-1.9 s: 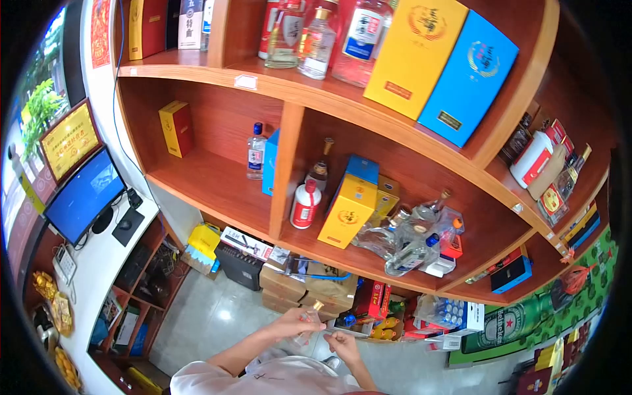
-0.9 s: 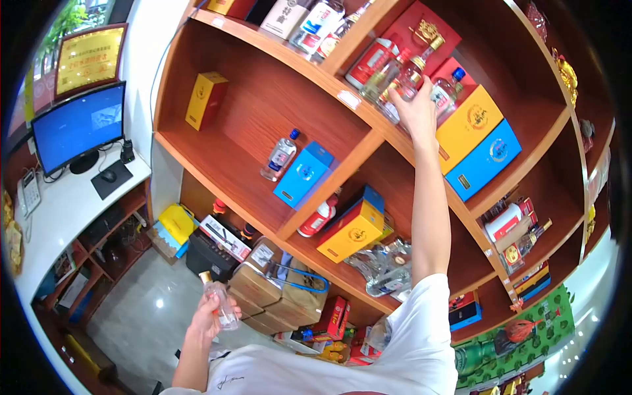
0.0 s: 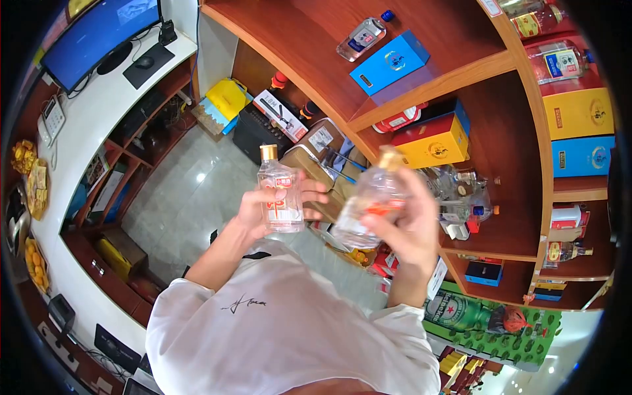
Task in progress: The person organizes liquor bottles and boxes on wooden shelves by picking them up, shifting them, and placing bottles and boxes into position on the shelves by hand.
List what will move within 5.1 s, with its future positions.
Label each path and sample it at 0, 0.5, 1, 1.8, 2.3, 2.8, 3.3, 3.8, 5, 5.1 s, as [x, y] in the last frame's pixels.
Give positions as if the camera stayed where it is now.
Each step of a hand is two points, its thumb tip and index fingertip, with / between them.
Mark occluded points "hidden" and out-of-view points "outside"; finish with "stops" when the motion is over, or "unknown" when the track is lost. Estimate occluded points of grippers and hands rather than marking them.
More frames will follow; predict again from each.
small clear gold-capped bottle: [279, 194] [300, 216] [325, 213] [328, 218] [299, 222] [335, 234] [425, 291] [437, 320] [463, 281] [463, 282]
small clear gold-capped bottle: [371, 202] [333, 217] [339, 217] [340, 224] [314, 220] [341, 238] [413, 297] [431, 326] [464, 283] [465, 285]
small red-capped bottle of yellowish liquor: [521, 4] [521, 4] [521, 4] [521, 4] [525, 10] [557, 229] [359, 354] [420, 340] [476, 261] [475, 261]
left hand: [286, 191]/[317, 171] [296, 221]/[326, 198] [334, 220]/[342, 209] [332, 222]/[352, 202] [299, 226]/[320, 195] [335, 234]/[353, 211] [431, 288]/[425, 292] [441, 321]/[435, 321] [465, 282]/[465, 272] [465, 284]/[465, 273]
right hand: [365, 223]/[390, 161] [328, 227]/[339, 189] [349, 214]/[359, 189] unknown

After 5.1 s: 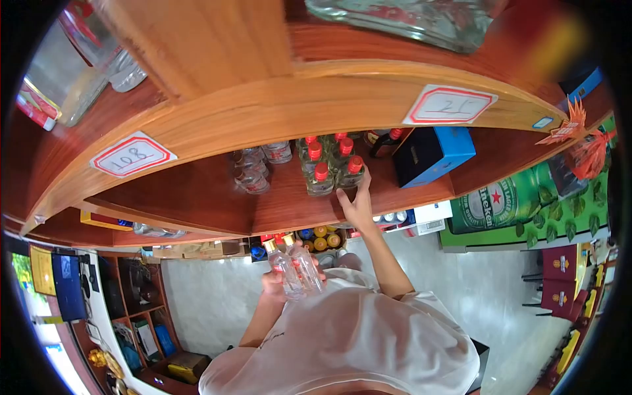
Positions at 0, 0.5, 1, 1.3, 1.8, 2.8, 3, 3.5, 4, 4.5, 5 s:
small clear gold-capped bottle: [285, 271] [316, 261] [330, 263] [301, 274] [280, 257] [295, 279] [294, 279] [305, 231] [279, 170] stops
small clear gold-capped bottle: [304, 267] [344, 252] [353, 257] [313, 270] [278, 231] [263, 172] [261, 174] [257, 178] stops
left hand: [275, 278]/[297, 241] [318, 265]/[332, 226] [344, 268]/[346, 236] [306, 282]/[309, 257] [272, 272]/[271, 233] [288, 293]/[293, 275] [291, 291]/[293, 274] [315, 247]/[305, 229] [266, 296]/[266, 293] [257, 304]/[257, 302] [271, 297]/[272, 294]
right hand: [340, 190]/[361, 162] [354, 194]/[372, 165] [349, 236]/[342, 241] [297, 255]/[295, 255] [269, 212]/[271, 208] [265, 167]/[259, 150] [262, 165]/[252, 144] [289, 247]/[289, 230] [265, 185]/[269, 166] [263, 182]/[262, 162] [322, 299]/[321, 292]

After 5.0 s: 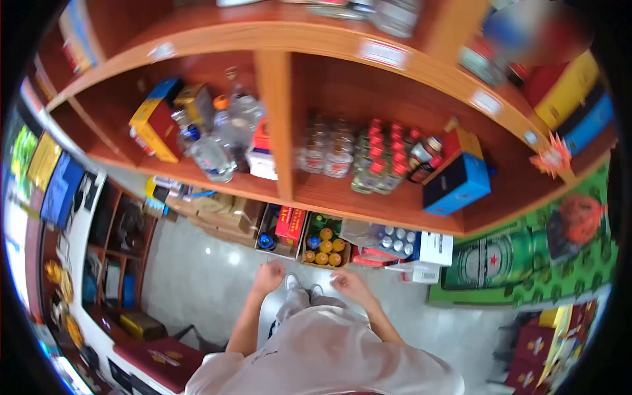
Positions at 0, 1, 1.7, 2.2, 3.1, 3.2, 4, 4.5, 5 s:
small clear gold-capped bottle: [397, 16] [397, 16] [397, 16] [397, 16] [397, 16] [397, 16] [397, 16] [394, 0] hidden
left hand: [281, 270]/[282, 269] [221, 328]/[224, 327] [187, 323]/[190, 323] [126, 275]/[128, 275] [132, 232]/[134, 234] [140, 234]/[142, 236] [187, 279]/[188, 281] [261, 273]/[264, 273] [279, 251]/[284, 245]
right hand: [332, 284]/[332, 278] [266, 305]/[267, 296] [252, 281]/[256, 283] [163, 222]/[166, 224] [184, 322]/[186, 325] [189, 330]/[193, 333] [262, 315]/[267, 313] outside outside

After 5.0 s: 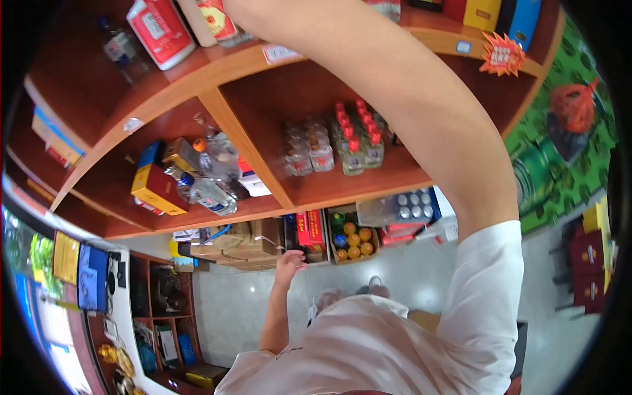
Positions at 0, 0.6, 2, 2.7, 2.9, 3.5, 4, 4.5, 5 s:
left hand: [301, 255]/[304, 249] [319, 227]/[321, 217] [318, 196]/[313, 196] stops
right hand: outside [248, 3]/outside [301, 183]/[288, 167] [307, 182]/[313, 169] [307, 181]/[311, 170] [305, 183]/[317, 173] [305, 183]/[318, 176] stops

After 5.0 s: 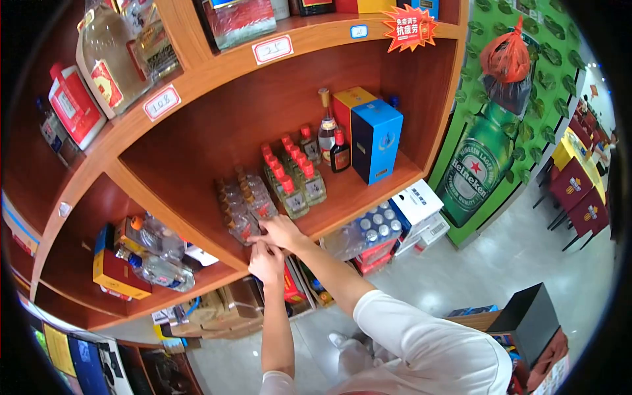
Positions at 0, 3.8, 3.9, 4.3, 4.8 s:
small dark red-capped bottle: [314, 5] hidden hidden [364, 171] [346, 160]

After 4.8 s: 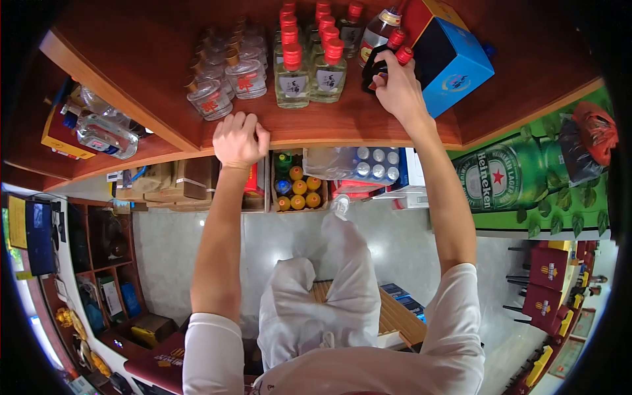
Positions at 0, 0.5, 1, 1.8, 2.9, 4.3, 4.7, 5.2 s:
small red-capped bottle of yellowish liquor: [329, 75] [329, 75] [329, 75] [350, 73] [354, 41] [354, 28] stops
small red-capped bottle of yellowish liquor: [292, 81] [292, 81] [292, 81] [292, 81] [292, 81] [354, 53] stops
small dark red-capped bottle: [391, 71] [398, 65] [378, 60] stops
right hand: [378, 78]/[378, 58] [383, 79]/[381, 54] [348, 99]/[364, 74] [344, 69]/[365, 52] [359, 27]/[363, 2] [353, 39]/[372, 29] [294, 85]/[300, 65] [264, 94]/[272, 87]

